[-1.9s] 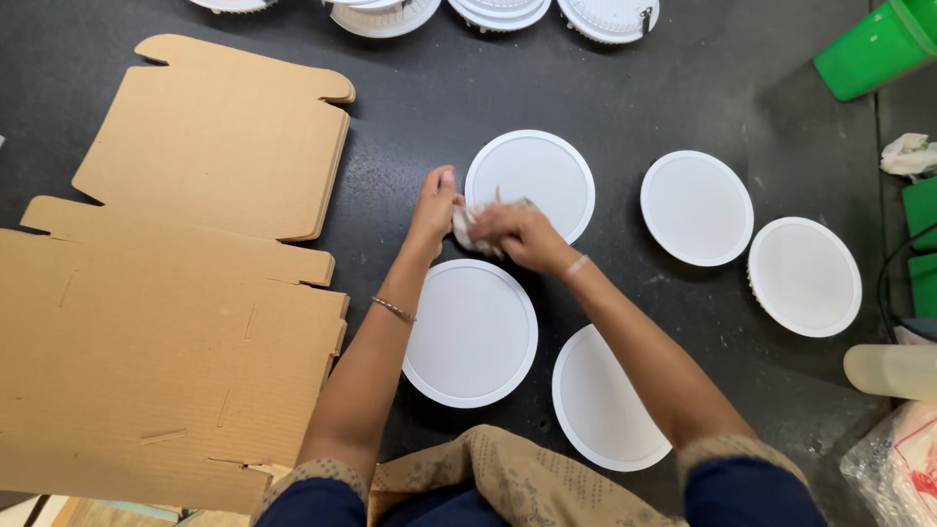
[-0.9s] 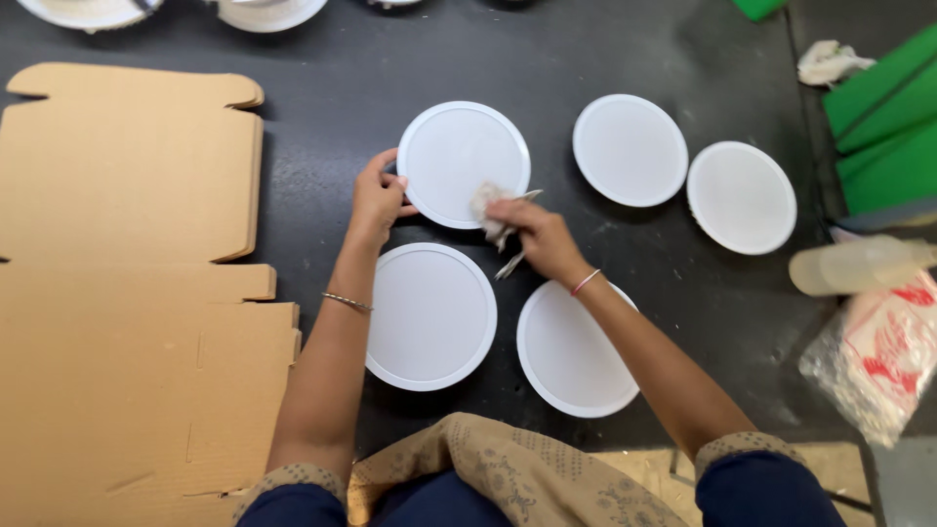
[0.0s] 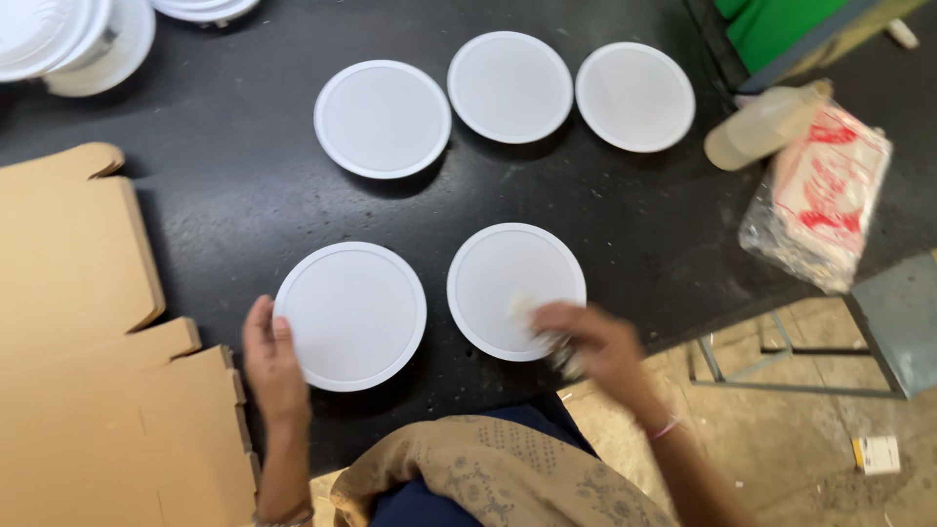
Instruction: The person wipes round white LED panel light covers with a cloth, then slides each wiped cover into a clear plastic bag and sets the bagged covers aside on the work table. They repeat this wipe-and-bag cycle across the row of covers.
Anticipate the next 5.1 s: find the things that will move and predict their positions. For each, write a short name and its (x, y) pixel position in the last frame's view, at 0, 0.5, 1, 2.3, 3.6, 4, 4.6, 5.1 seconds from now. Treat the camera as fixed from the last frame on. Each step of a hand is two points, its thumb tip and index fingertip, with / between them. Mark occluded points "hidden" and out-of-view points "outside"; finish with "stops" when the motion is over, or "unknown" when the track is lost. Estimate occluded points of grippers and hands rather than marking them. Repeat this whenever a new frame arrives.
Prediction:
off-white wiping cloth: (545, 331) (525, 314) (556, 293) (678, 202) stops
round white LED panel: (350, 316) (393, 283) (444, 250) (436, 252) stops
red-printed packet of plastic bags: (821, 190) (821, 190) (821, 190) (821, 190) (823, 178) (846, 177) (831, 179) (848, 186)
left hand: (280, 317)/(267, 296) (338, 283)/(316, 264) (403, 252)/(370, 231) (754, 272)/(779, 266) (845, 286)/(854, 281) (803, 284)/(831, 248) (790, 265)/(802, 247) (794, 270)/(798, 259)
right hand: (581, 352)/(541, 323) (512, 346)/(484, 326) (566, 311)/(525, 292) (795, 314)/(793, 297) (789, 216)/(803, 211) (813, 217)/(831, 206) (822, 232)/(827, 222) (826, 255)/(836, 254)

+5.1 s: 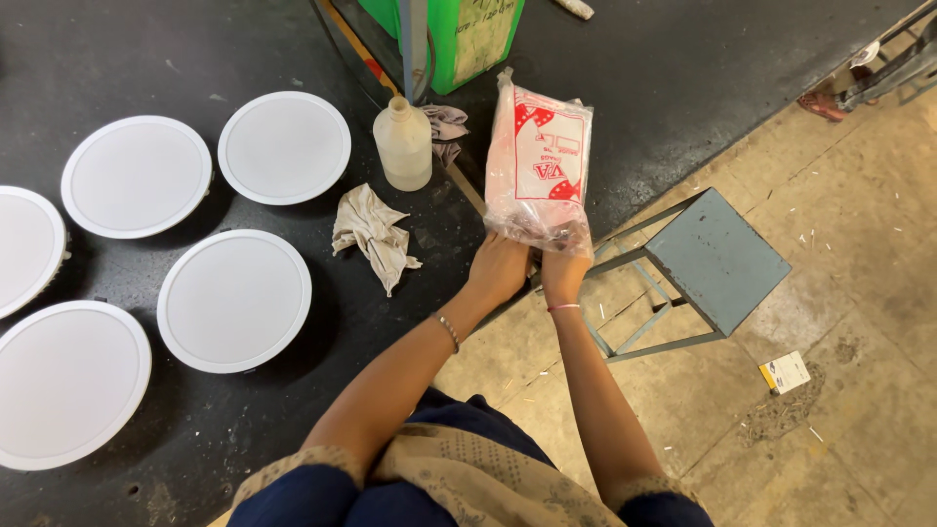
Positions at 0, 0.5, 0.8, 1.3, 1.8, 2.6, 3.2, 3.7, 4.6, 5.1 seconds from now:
clear plastic bag: hidden hidden hidden (575, 268) (659, 334) (424, 346) (569, 334) (506, 299) (493, 301) (470, 326)
left hand: (524, 260)/(526, 247) (524, 263)/(536, 229) (534, 257)/(536, 240) (529, 256)/(524, 256) (546, 242)/(537, 205) (433, 308)/(403, 318) (481, 259)/(495, 259) (521, 236)/(526, 211) (520, 235)/(539, 215) (485, 251)/(475, 247)
right hand: (546, 235)/(555, 232) (547, 238)/(548, 228) (543, 248)/(545, 242) (588, 289)/(586, 286) (780, 294)/(779, 291) (465, 331)/(470, 294) (758, 376)/(755, 369) (552, 323)/(570, 291) (505, 202)/(519, 198) (499, 285)/(519, 254)

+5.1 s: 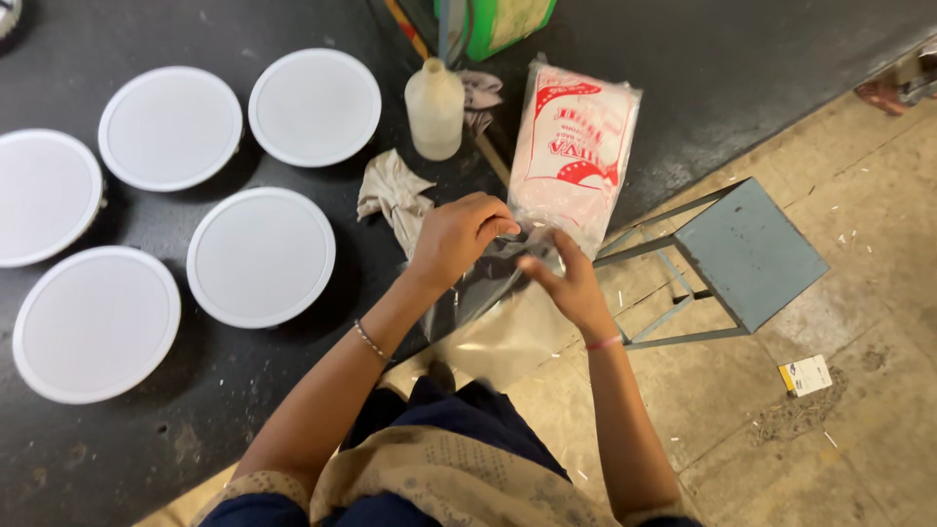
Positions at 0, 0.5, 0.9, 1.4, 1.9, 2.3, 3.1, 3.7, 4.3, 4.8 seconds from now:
round white LED panel: (97, 324) (97, 324) (97, 324) (97, 324) (97, 324) (97, 324) (97, 324) (103, 306) (94, 325) (227, 383)
clear plastic bag: (490, 300) (404, 357) (246, 526) outside outside outside outside outside outside outside
left hand: (513, 226)/(503, 221) (296, 361)/(286, 362) (182, 483)/(149, 463) outside outside outside outside outside outside (90, 424)/(86, 364)
right hand: (523, 262)/(545, 232) (501, 267)/(500, 263) (203, 460)/(191, 450) (182, 525)/(191, 520) outside outside outside (205, 295)/(152, 283) (118, 256)/(136, 257) (282, 313)/(274, 315)

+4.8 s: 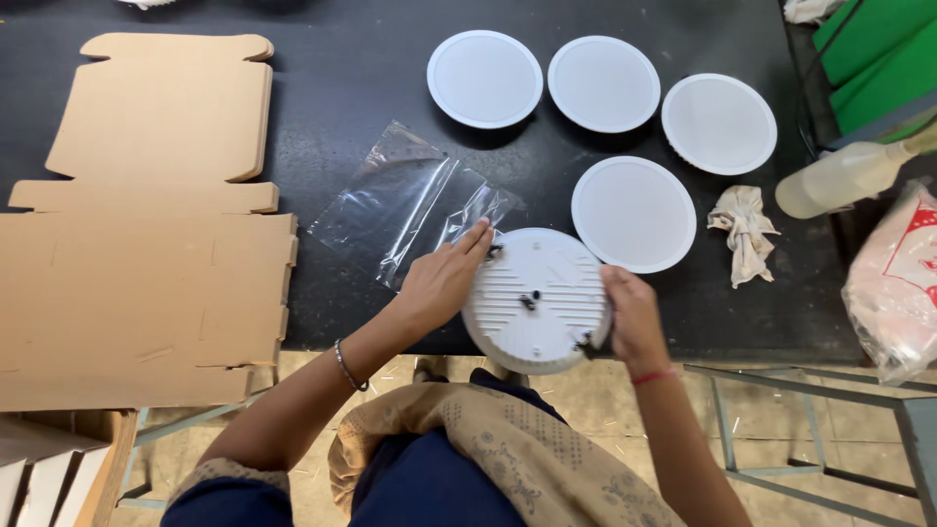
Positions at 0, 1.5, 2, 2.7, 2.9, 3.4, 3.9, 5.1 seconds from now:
round white LED panel: (537, 300) (470, 251) (442, 230) (449, 244) (453, 275) (461, 298) (466, 297) (469, 301)
clear plastic bag: (414, 209) (433, 230) (447, 240) (466, 222) (463, 244) (464, 273) (470, 282) (472, 293)
left hand: (459, 272)/(488, 228) (500, 304)/(541, 261) (436, 339)/(441, 270) (425, 245)/(425, 204) (425, 257)/(430, 225) (446, 257)/(448, 251) (457, 250)/(460, 229) (459, 264)/(473, 258)
right hand: (610, 272)/(594, 269) (531, 260)/(520, 251) (501, 237)/(499, 220) (683, 175)/(721, 142) (570, 211)/(561, 202) (491, 261)/(475, 245) (485, 260)/(488, 257) (485, 243)/(476, 250)

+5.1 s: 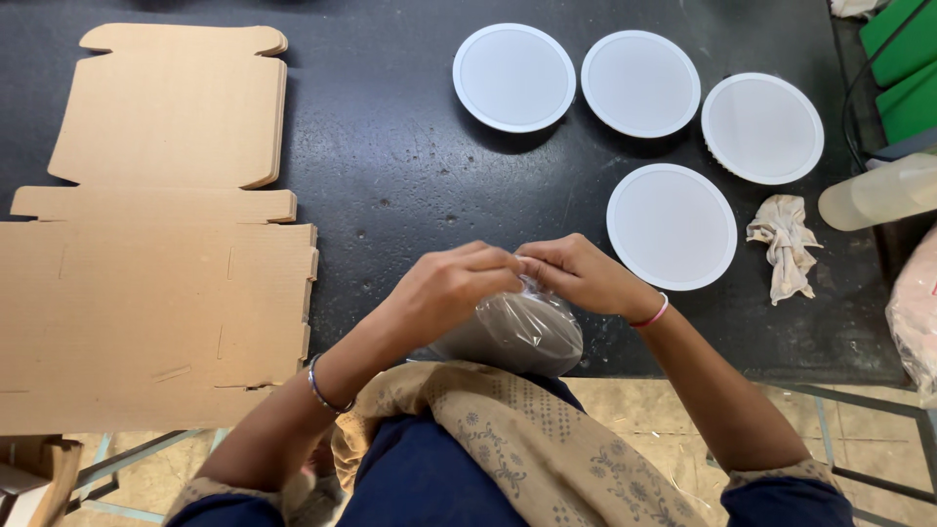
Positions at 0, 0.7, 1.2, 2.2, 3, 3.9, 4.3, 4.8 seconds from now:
round white LED panel: (508, 328) (508, 328) (494, 255) (824, 58) (775, 88) stops
round white LED panel: (761, 127) (761, 127) (761, 127) (750, 128) (477, 215) (542, 215) stops
red-printed packet of plastic bags: (915, 315) (915, 315) (915, 315) (915, 315) (915, 315) (919, 288) outside outside
clear plastic bag: (511, 319) (512, 323) (501, 253) (829, 54) (797, 96) stops
clear plastic bag: hidden hidden hidden hidden hidden hidden (911, 333) (922, 436)
left hand: (499, 290)/(515, 285) (511, 290)/(511, 280) (419, 275)/(446, 252) (720, 132)/(697, 142) (431, 254)/(424, 246) (447, 253)/(420, 235) (675, 318)/(660, 290) (863, 424)/(876, 407)
right hand: (523, 263)/(511, 268) (517, 305)/(507, 269) (579, 242)/(579, 215) (870, 71)/(855, 69) (752, 155)/(759, 145) (911, 322)/(919, 311) (897, 323)/(912, 312) outside

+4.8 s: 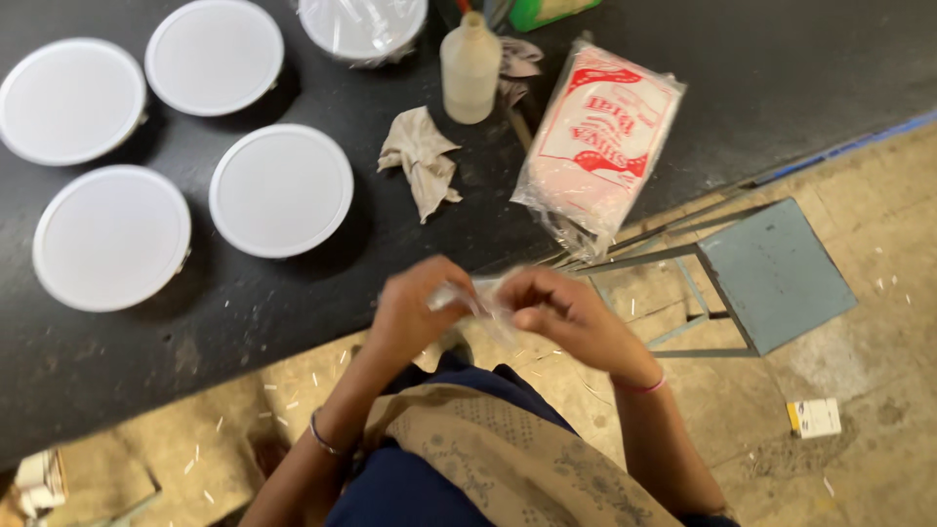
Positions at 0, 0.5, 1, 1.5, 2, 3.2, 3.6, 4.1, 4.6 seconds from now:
clear plastic bag: (483, 303) (410, 272) (365, 267) (348, 284) (350, 289) (342, 296) (216, 152) (22, 229) outside
left hand: (472, 307)/(467, 288) (335, 249)/(345, 246) (231, 285)/(224, 280) (282, 264)/(279, 260) (276, 263)/(295, 259) (334, 303)/(339, 269) (335, 263)/(344, 264) (206, 348)/(231, 327) outside
right hand: (511, 317)/(501, 301) (483, 224)/(477, 217) (462, 189)/(461, 183) (366, 237)/(363, 225) (372, 229)/(367, 231) (386, 187)/(360, 177) (199, 144)/(217, 101) outside (26, 405)/outside

